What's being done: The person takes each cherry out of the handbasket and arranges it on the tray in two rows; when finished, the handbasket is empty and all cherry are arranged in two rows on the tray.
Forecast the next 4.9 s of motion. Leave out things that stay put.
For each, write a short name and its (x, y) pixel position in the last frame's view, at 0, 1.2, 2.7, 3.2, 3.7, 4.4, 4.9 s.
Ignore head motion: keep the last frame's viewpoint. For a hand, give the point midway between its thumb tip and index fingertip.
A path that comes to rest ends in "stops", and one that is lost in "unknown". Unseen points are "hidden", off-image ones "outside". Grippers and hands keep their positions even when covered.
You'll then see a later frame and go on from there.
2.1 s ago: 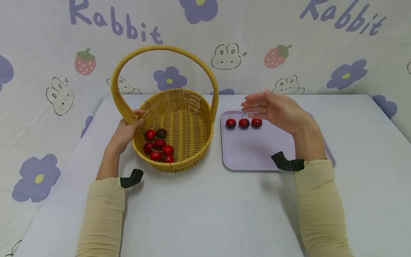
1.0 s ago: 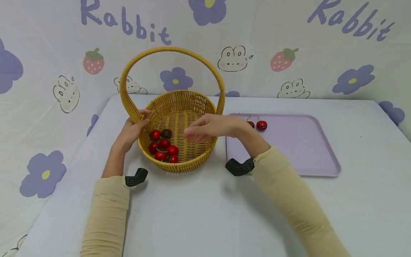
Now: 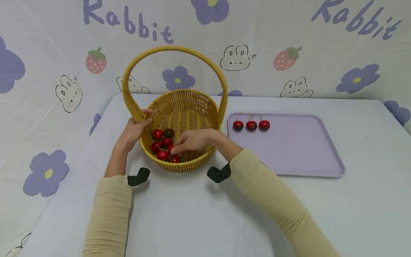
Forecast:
red cherry: (175, 160) (177, 152) (187, 126) (213, 124) (239, 116) (259, 105) (270, 106)
right hand: (180, 152) (180, 152) (192, 126) (214, 124) (238, 117) (257, 107) (267, 108)

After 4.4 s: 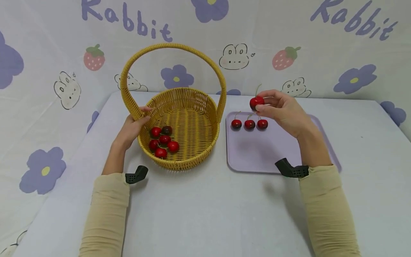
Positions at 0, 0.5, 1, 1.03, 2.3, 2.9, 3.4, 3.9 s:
red cherry: (257, 104) (268, 105) (274, 113) (274, 113) (275, 124) stops
right hand: (255, 106) (265, 107) (271, 112) (271, 113) (270, 124) (273, 123) (285, 112) (285, 98)

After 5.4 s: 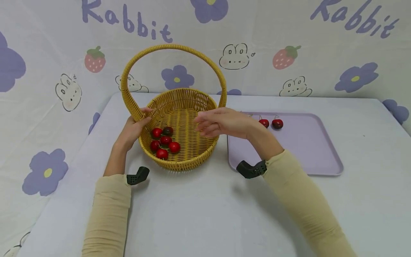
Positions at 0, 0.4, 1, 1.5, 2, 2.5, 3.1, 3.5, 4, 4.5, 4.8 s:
red cherry: (175, 147) (175, 147) (175, 147) (174, 155) (171, 157) (173, 152) (192, 134) (218, 127) (259, 109) (285, 97) (290, 104)
right hand: (201, 121) (188, 126) (179, 135) (178, 146) (178, 156) (178, 151) (196, 134) (220, 127) (257, 109) (282, 98) (287, 103)

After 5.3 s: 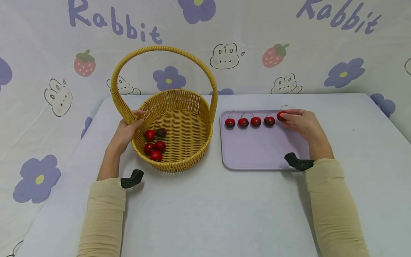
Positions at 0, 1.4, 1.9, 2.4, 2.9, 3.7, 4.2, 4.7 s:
right hand: (278, 115) (279, 120) (283, 117) (313, 98) (318, 88) (282, 83) (234, 100) (196, 119)

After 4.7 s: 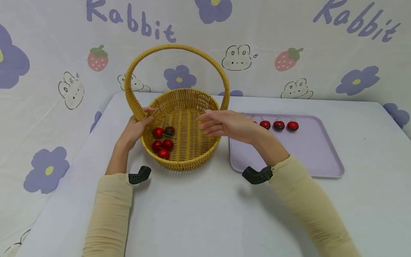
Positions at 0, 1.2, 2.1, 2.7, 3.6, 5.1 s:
red cherry: (163, 153) (163, 153) (168, 155) (176, 134) (231, 134) (240, 142)
right hand: (207, 119) (172, 146) (173, 154) (181, 134) (229, 131) (239, 140)

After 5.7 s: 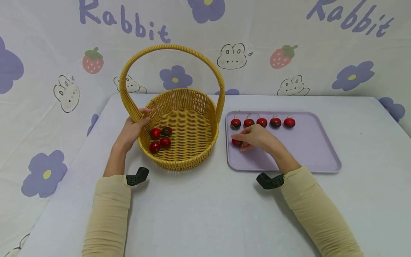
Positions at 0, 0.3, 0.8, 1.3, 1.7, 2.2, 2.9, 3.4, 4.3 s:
right hand: (236, 138) (237, 137) (241, 134) (253, 114) (235, 121) (206, 122) (178, 129) (168, 135) (169, 155)

